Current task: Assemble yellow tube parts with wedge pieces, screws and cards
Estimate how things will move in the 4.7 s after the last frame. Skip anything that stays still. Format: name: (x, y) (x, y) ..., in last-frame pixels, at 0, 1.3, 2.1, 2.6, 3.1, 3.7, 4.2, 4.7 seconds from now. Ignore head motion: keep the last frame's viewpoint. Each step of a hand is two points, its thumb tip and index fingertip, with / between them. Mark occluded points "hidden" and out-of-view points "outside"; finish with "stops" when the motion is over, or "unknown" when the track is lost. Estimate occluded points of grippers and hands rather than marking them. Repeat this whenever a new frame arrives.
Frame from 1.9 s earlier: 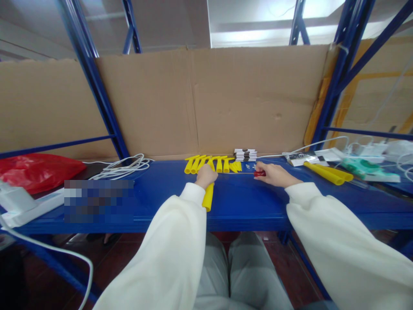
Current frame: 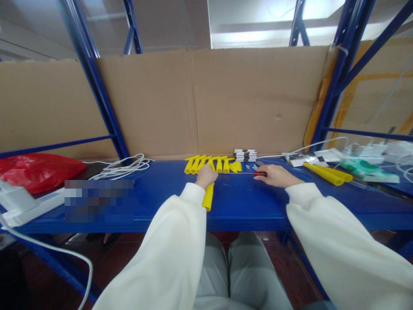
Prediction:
left hand: (214, 175)/(213, 176) (214, 175)/(214, 175) (219, 181)/(219, 182) (217, 181)/(220, 181) (222, 174)/(221, 174) (220, 172)/(215, 163) (222, 174)/(219, 165) (227, 176)/(224, 165)
right hand: (255, 176)/(256, 175) (255, 177)/(256, 176) (255, 176)/(257, 177) (256, 179)/(258, 178) (258, 179)/(260, 179) (266, 171)/(258, 172) (251, 166)/(247, 169) (251, 166)/(248, 170)

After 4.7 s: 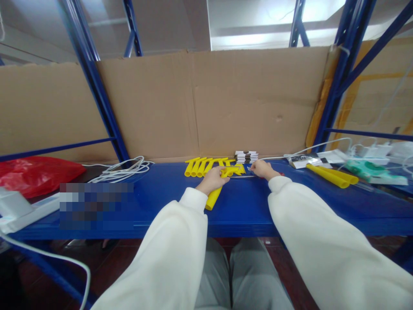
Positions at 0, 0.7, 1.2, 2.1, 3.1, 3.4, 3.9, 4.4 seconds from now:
yellow T-shaped tube part: (216, 190) (224, 170) (227, 178) stops
left hand: (228, 178)/(225, 168) (227, 173)/(231, 163) (225, 180)/(233, 173) stops
right hand: (253, 168)/(250, 172) (251, 169)/(250, 172) (249, 171)/(249, 172) (234, 175)/(235, 178) (232, 176)/(233, 179) (232, 176)/(233, 178) (232, 178)/(233, 177) (232, 174)/(232, 169)

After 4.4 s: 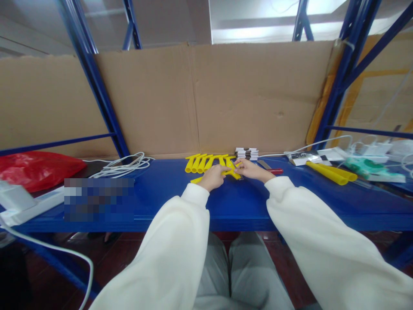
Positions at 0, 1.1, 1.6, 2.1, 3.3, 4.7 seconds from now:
yellow T-shaped tube part: (226, 174) (226, 171) (228, 170) (228, 171) (228, 172) (221, 182)
left hand: (224, 176)/(231, 169) (226, 172)/(236, 165) (230, 173)/(238, 167) (229, 174)/(239, 168) (230, 173)/(240, 169) (233, 172)/(228, 160)
right hand: (232, 170)/(233, 166) (258, 162)/(255, 164) (261, 167)/(257, 168) (259, 167)/(256, 169) (255, 169)/(256, 166) (239, 156)/(242, 160)

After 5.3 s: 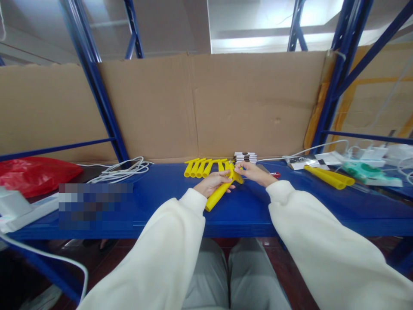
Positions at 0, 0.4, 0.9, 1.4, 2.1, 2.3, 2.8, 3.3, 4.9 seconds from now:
yellow T-shaped tube part: (221, 189) (221, 190) (221, 190) (221, 189) (222, 190) (222, 189) (221, 190) (217, 182) (207, 185)
left hand: (232, 181)/(232, 170) (233, 181)/(234, 169) (235, 181)/(234, 169) (235, 181)/(235, 169) (235, 181)/(236, 171) (234, 181)/(236, 171) (232, 179)/(232, 167) (226, 171)/(222, 158) (216, 173)/(210, 163)
right hand: (232, 169)/(236, 171) (232, 170)/(236, 172) (232, 169)/(236, 171) (231, 169)/(238, 167) (232, 171)/(235, 173) (232, 171)/(234, 172) (231, 168)/(235, 172) (245, 166)/(245, 169) unknown

